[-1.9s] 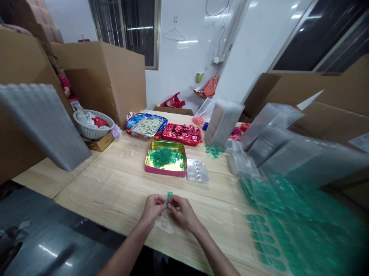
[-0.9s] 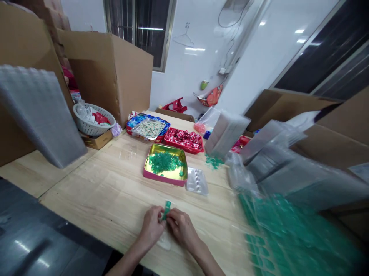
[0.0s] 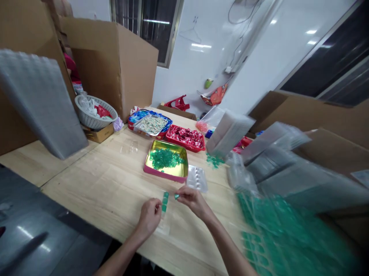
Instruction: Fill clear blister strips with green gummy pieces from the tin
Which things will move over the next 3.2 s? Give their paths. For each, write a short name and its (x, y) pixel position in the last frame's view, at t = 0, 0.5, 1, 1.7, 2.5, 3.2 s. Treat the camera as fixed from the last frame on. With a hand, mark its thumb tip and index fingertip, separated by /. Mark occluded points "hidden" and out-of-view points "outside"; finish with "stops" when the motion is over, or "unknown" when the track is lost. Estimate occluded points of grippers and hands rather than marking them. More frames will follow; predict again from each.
clear blister strip: (164, 213) (162, 213) (162, 213) (162, 213) (162, 213) (170, 228)
green gummy piece: (176, 196) (162, 216) (163, 221) stops
green gummy piece: hidden hidden hidden (178, 164) (159, 226) (168, 246)
left hand: (158, 209)/(163, 209) (154, 212)/(158, 213) (155, 212)/(158, 213) (156, 213)/(158, 214) (155, 210)/(156, 210) (164, 232)/(165, 232)
right hand: (176, 199)/(175, 197) (169, 222)/(162, 223) (167, 210)/(164, 212) (176, 166)/(174, 164) (164, 229)/(158, 232) (178, 227)/(172, 222)

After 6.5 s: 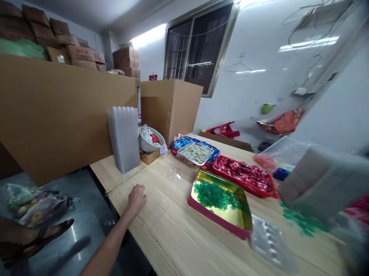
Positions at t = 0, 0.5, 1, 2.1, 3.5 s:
clear blister strip: hidden (174, 259) (196, 252) outside outside
green gummy piece: hidden hidden hidden (225, 252) (215, 244)
left hand: (144, 196)/(145, 192) (165, 221)/(166, 220) (184, 231)/(184, 225) (232, 250)/(227, 244) (220, 244)/(223, 248)

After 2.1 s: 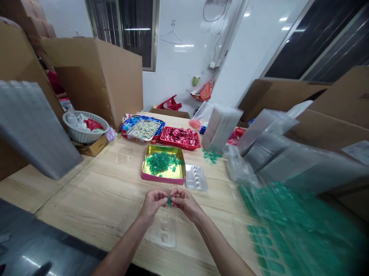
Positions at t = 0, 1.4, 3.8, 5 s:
green gummy piece: (169, 202) (165, 198) (164, 194) (164, 194)
green gummy piece: hidden (181, 206) (214, 157) hidden
green gummy piece: hidden hidden (170, 196) (171, 218)
left hand: (170, 199)/(168, 196) (165, 198)/(168, 199) (170, 194)/(169, 193) (174, 226)/(170, 217)
right hand: (170, 199)/(171, 196) (184, 199)/(184, 199) (213, 156)/(214, 161) (173, 223)/(177, 217)

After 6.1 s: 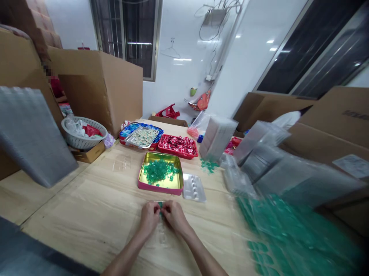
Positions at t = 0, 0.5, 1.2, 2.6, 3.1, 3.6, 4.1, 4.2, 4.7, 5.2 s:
green gummy piece: hidden (172, 175) (163, 211) (158, 220) stops
green gummy piece: hidden hidden hidden (171, 171) (169, 202) (172, 220) (170, 224) (170, 224) (160, 221) (158, 227)
left hand: (157, 210)/(161, 211) (157, 210)/(161, 211) (163, 211)/(161, 206) (156, 220)/(159, 220) (163, 208)/(163, 210) (171, 224)/(170, 218) (173, 233)/(168, 223) (171, 232)/(167, 222) (161, 215)/(157, 214) (157, 226)/(157, 225)
right hand: (165, 209)/(163, 212) (174, 177)/(172, 176) (164, 211)/(164, 210) (173, 170)/(170, 170) (171, 205)/(170, 201) (173, 225)/(175, 227) (172, 233)/(170, 223) (172, 231)/(171, 225) (161, 217)/(163, 222) (168, 225)/(166, 229)

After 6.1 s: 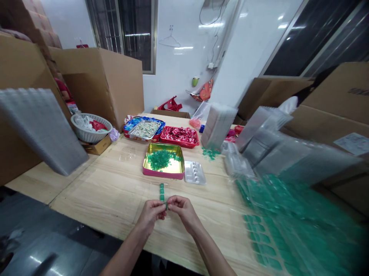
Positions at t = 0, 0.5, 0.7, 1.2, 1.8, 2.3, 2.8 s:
green gummy piece: (167, 206) (163, 205) (163, 208) (162, 213) stops
left hand: (168, 206)/(168, 208) (166, 211)/(165, 204) (163, 207)/(162, 204) (159, 213)/(163, 211) (157, 215)/(161, 211) (160, 218)/(162, 220) (153, 219)/(158, 215)
right hand: (168, 206)/(169, 204) (163, 206)/(166, 204) (164, 207)/(166, 205) (167, 211)/(163, 213) (167, 213)/(162, 214) (167, 211)/(163, 215) (165, 215)/(160, 222)

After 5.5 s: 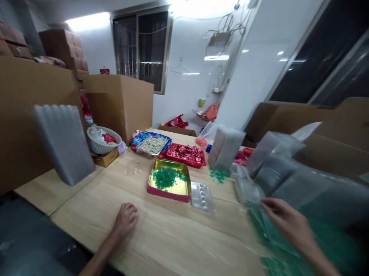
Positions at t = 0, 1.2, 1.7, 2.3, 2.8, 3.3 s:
clear blister strip: (140, 234) (164, 238) stops
green gummy piece: hidden (172, 208) (169, 217) (167, 214) stops
green gummy piece: hidden hidden (165, 214) (160, 224) (161, 224) (164, 221)
left hand: (137, 216)/(139, 214) (170, 206)/(170, 203) (166, 212)/(161, 212) (162, 220)/(159, 220) (163, 220)/(160, 221) (164, 219)/(163, 215)

